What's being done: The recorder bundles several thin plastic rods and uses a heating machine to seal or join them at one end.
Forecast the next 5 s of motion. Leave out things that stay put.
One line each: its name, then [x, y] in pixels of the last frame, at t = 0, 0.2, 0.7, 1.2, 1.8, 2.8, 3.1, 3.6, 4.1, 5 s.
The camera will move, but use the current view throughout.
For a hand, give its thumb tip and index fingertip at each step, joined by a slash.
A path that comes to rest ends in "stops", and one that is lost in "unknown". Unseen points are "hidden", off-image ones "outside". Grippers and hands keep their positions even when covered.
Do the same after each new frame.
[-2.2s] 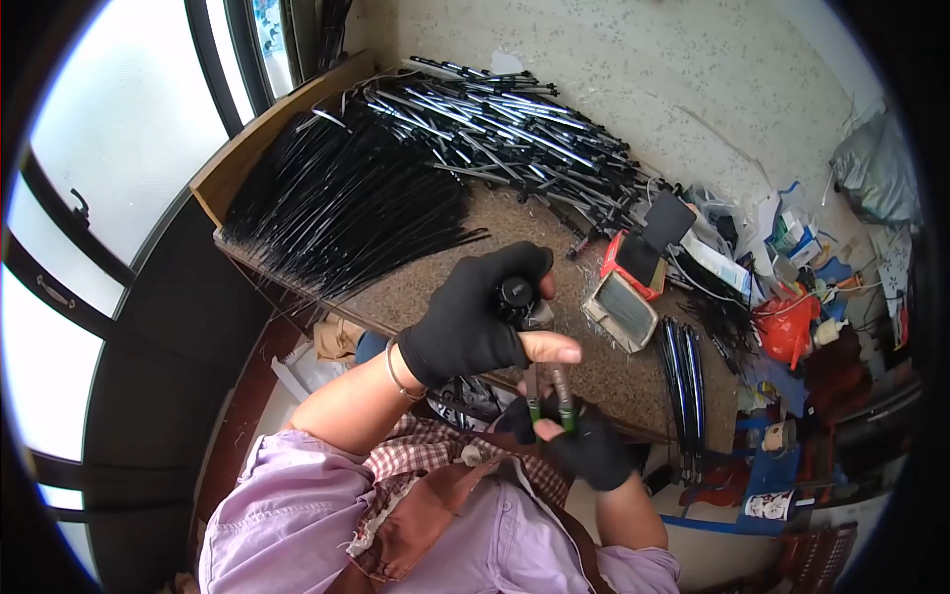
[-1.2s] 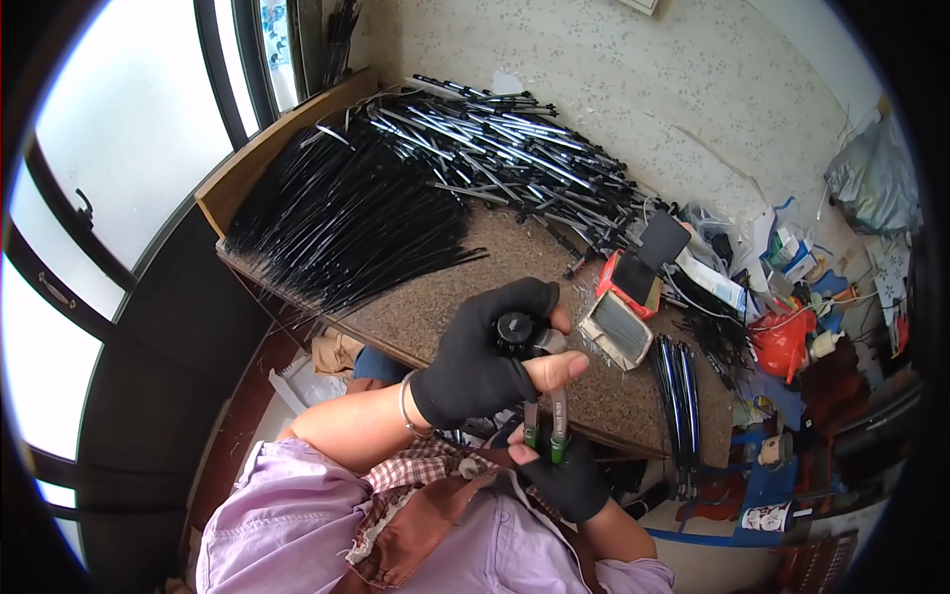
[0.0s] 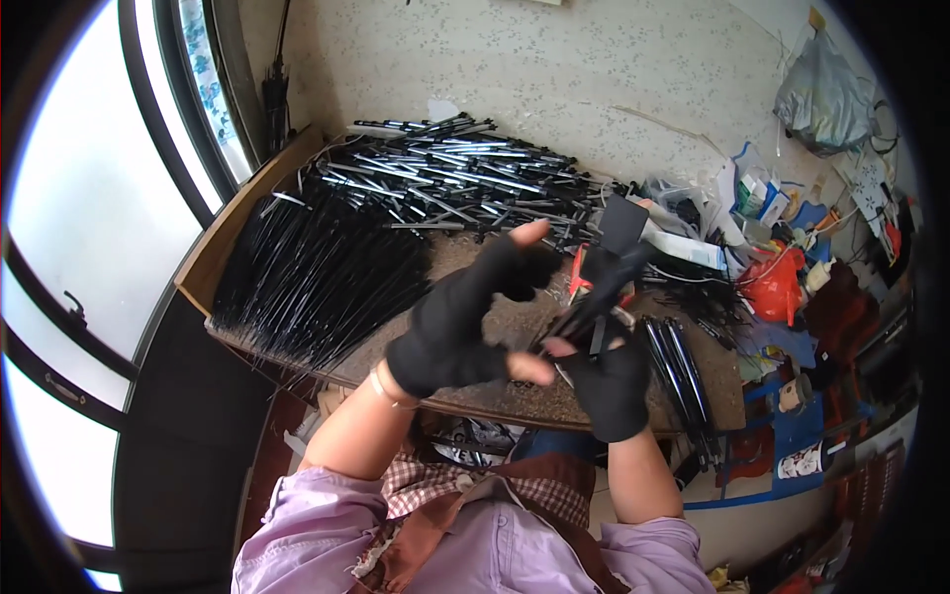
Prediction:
umbrella frame with black ribs: [582, 316] [550, 355] [536, 300] [508, 310] [523, 314] [555, 350] [556, 348] [537, 317] [540, 314] [523, 322]
left hand: [546, 359]/[537, 254] [538, 357]/[556, 290] [543, 283]/[535, 237] [514, 290]/[506, 254] [532, 326]/[525, 291] [541, 343]/[535, 329] [545, 344]/[547, 322] [527, 323]/[536, 291] [527, 336]/[530, 289] [532, 346]/[536, 301]
right hand: [566, 335]/[576, 319] [544, 369]/[545, 348] [541, 301]/[555, 277] [517, 314]/[532, 287] [531, 333]/[542, 299] [561, 348]/[581, 331] [569, 344]/[582, 332] [546, 332]/[553, 312] [541, 335]/[549, 324] [533, 334]/[537, 325]

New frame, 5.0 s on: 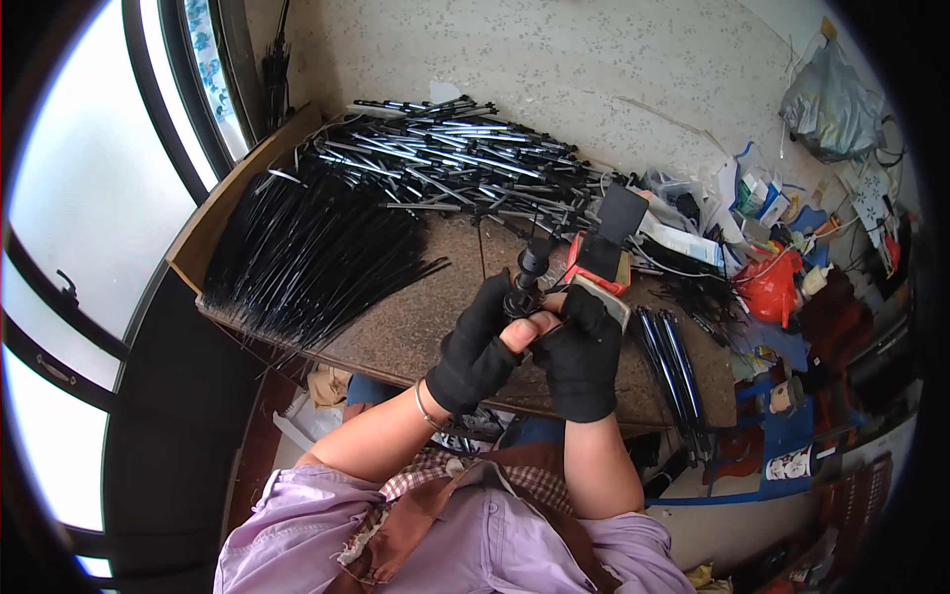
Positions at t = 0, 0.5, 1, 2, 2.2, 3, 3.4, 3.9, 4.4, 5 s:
green-handled pincers: hidden hidden hidden [568, 365] [558, 367] [531, 398] [528, 389] [532, 398] [536, 379] [538, 379]
umbrella frame with black ribs: [521, 304] [565, 296] [529, 260] [434, 265] [441, 264] [399, 326] [391, 306] [396, 309] [369, 307] [371, 315]
left hand: [530, 329]/[535, 285] [526, 336]/[523, 288] [522, 334]/[523, 283] [471, 299]/[462, 244] [515, 338]/[510, 258] [519, 380]/[515, 279] [514, 337]/[515, 298] [519, 379]/[513, 307] [522, 353]/[503, 296] [527, 331]/[511, 302]
right hand: [531, 317]/[536, 308] [527, 321]/[527, 311] [516, 324]/[528, 312] [583, 399]/[599, 357] [559, 423]/[569, 393] [560, 441]/[551, 423] [527, 454]/[512, 422] [527, 452]/[508, 421] [530, 434]/[512, 413] [516, 417]/[521, 396]

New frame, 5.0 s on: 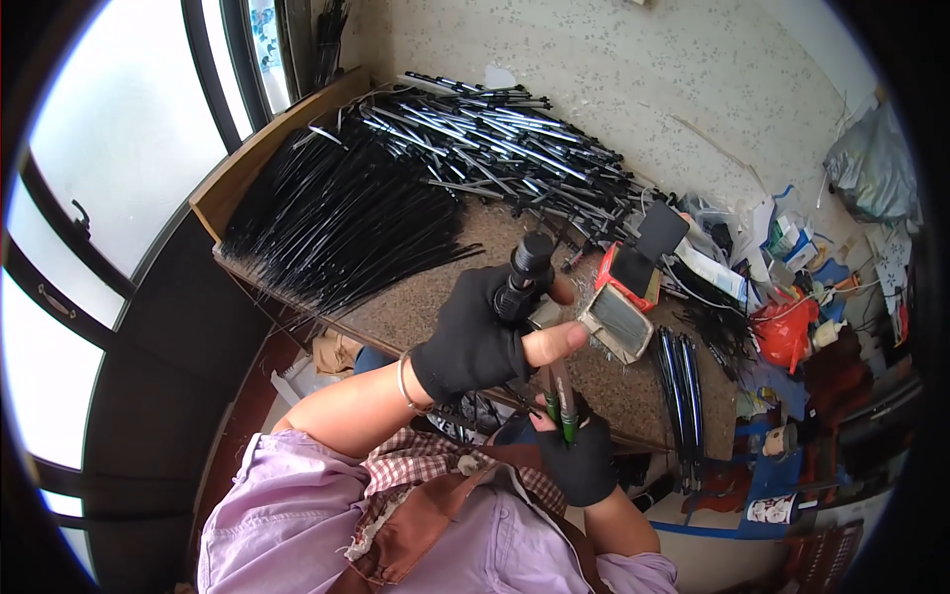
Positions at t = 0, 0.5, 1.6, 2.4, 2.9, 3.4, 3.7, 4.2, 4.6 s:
green-handled pincers: [557, 380] [563, 348] [582, 374] [568, 357] [596, 359] [604, 369] stops
umbrella frame with black ribs: [515, 297] [654, 375] [680, 381] [674, 402] stops
bundle of thin black ribs: hidden hidden [421, 293] [451, 339] [500, 151] [607, 322] [608, 295] [529, 356] [525, 357]
left hand: [578, 333]/[562, 300] [581, 381]/[560, 329] [440, 308]/[418, 268] [447, 348]/[449, 323] [531, 252]/[530, 225] [483, 335]/[483, 299] [496, 350]/[494, 276] [506, 442]/[502, 452] [495, 480]/[513, 465]
right hand: [535, 416]/[543, 395] [573, 379]/[596, 369] [693, 384]/[707, 368] [570, 382]/[572, 359] [600, 378]/[612, 345] [643, 291]/[681, 251] [618, 248]/[639, 224] [554, 282]/[579, 265] [537, 415]/[526, 432]

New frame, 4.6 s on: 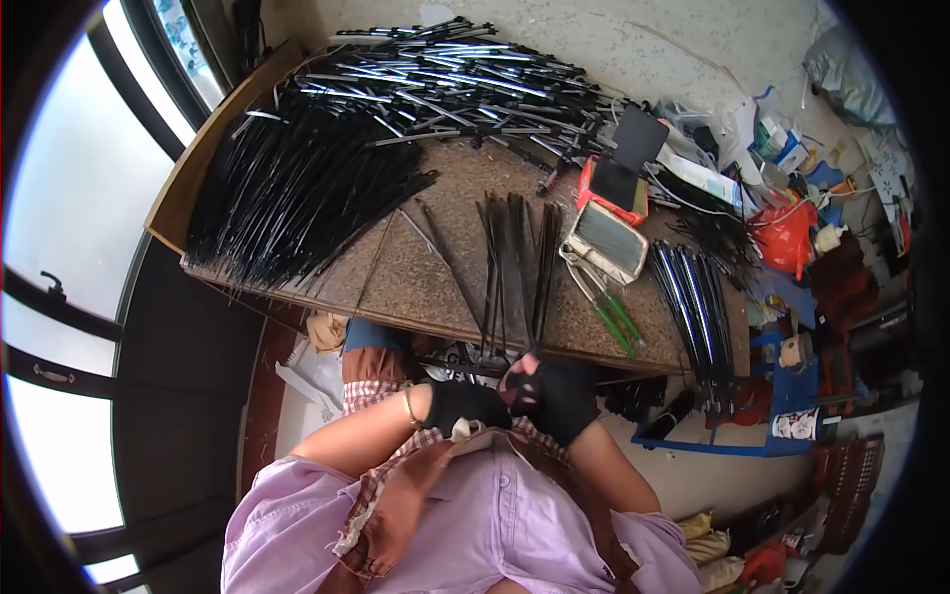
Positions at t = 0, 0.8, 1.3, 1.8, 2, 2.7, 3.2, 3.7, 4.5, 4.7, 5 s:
bundle of thin black ribs: [515, 297] [519, 216] [447, 123] [443, 172] [311, 130] [535, 308] [502, 284] [497, 275] [504, 283] [500, 275] [499, 276]
left hand: [503, 438]/[521, 418] [537, 175]/[553, 172] [422, 64]/[446, 49] [466, 101]/[475, 119] [346, 75]/[366, 84] [548, 385]/[545, 372] [520, 281]/[529, 256] [494, 293]/[510, 280] [521, 289]/[535, 270] [521, 287]/[534, 275] [517, 273]/[528, 265]
right hand: [539, 359]/[530, 378] [518, 388]/[506, 391] [586, 362]/[588, 352] [483, 341]/[486, 331] [454, 273]/[469, 269] [569, 184]/[548, 179] [567, 209]/[546, 213] [522, 327]/[524, 336] [531, 273]/[542, 227] [545, 264]/[546, 205] [511, 340]/[524, 347]

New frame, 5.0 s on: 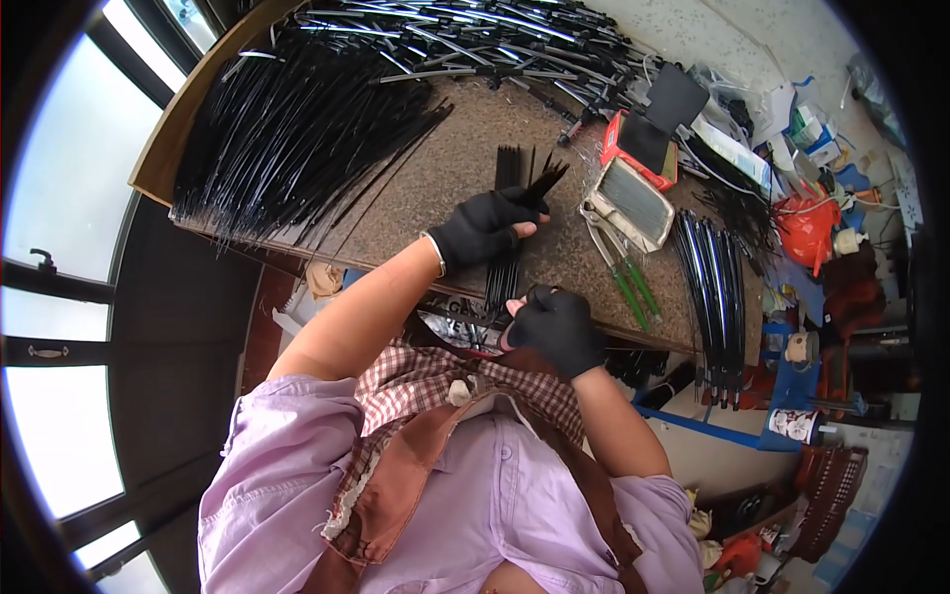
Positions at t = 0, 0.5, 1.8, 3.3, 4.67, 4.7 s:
bundle of thin black ribs: [508, 230] [509, 238] [518, 238] [521, 232] [517, 316] [516, 318]
thin tie wire: hidden hidden hidden [564, 210] [517, 364] [513, 371]
left hand: [527, 228]/[540, 220] [526, 229]/[539, 221] [567, 238]/[565, 238] [561, 249]/[571, 242] [522, 327]/[549, 276] [521, 330]/[548, 282]
right hand: [517, 302]/[530, 310] [530, 305]/[546, 303] [633, 212]/[636, 210] [589, 226]/[582, 205] [626, 200]/[628, 200] [628, 205]/[631, 204]

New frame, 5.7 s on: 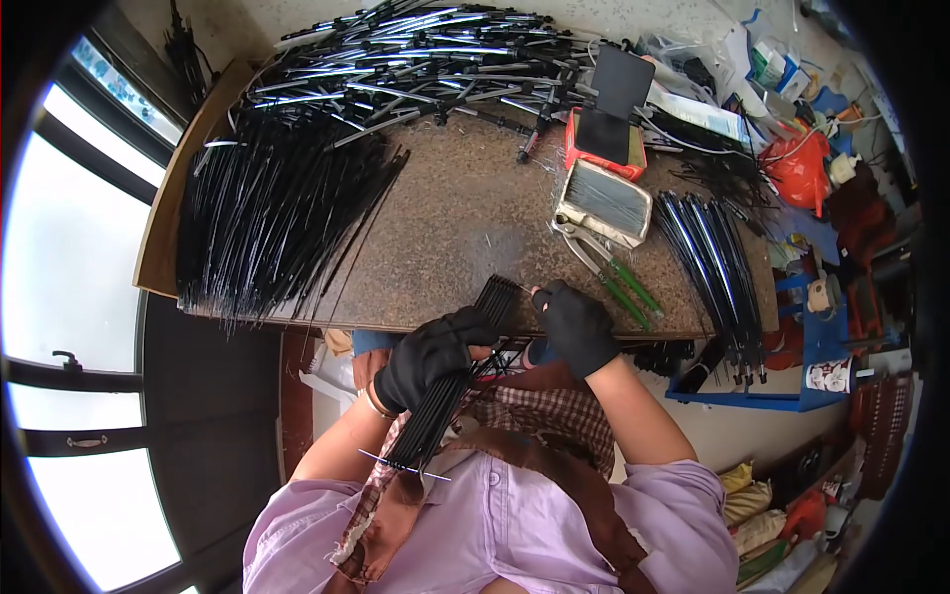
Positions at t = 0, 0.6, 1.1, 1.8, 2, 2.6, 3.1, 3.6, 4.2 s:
bundle of thin black ribs: [450, 379] [450, 378] [424, 295] [627, 199] [625, 187] [594, 298] [538, 368] [538, 335] [555, 247]
metal umbrella shaft with black cap: hidden hidden hidden hidden [512, 46] [488, 290] [464, 363] [494, 314] [541, 230]
thin tie wire: [514, 284] [507, 287] [503, 335] [516, 307] [521, 293] [554, 211] [523, 258] [544, 215] [588, 132]
left hand: [477, 375]/[488, 349] [477, 401]/[491, 345] [463, 378]/[493, 326] [504, 101]/[516, 79] [532, 41]/outside [484, 194]/[483, 87] [470, 305]/[436, 227] [518, 263]/[478, 182] [513, 156]/[555, 87]
right hand: [540, 292]/[550, 295] [573, 311]/[564, 297] [529, 320]/[517, 293] [698, 171]/[645, 129] [673, 138]/[650, 109] [654, 211]/[622, 116] [541, 276]/[525, 196] [576, 260]/[554, 143] [616, 174]/[606, 74]

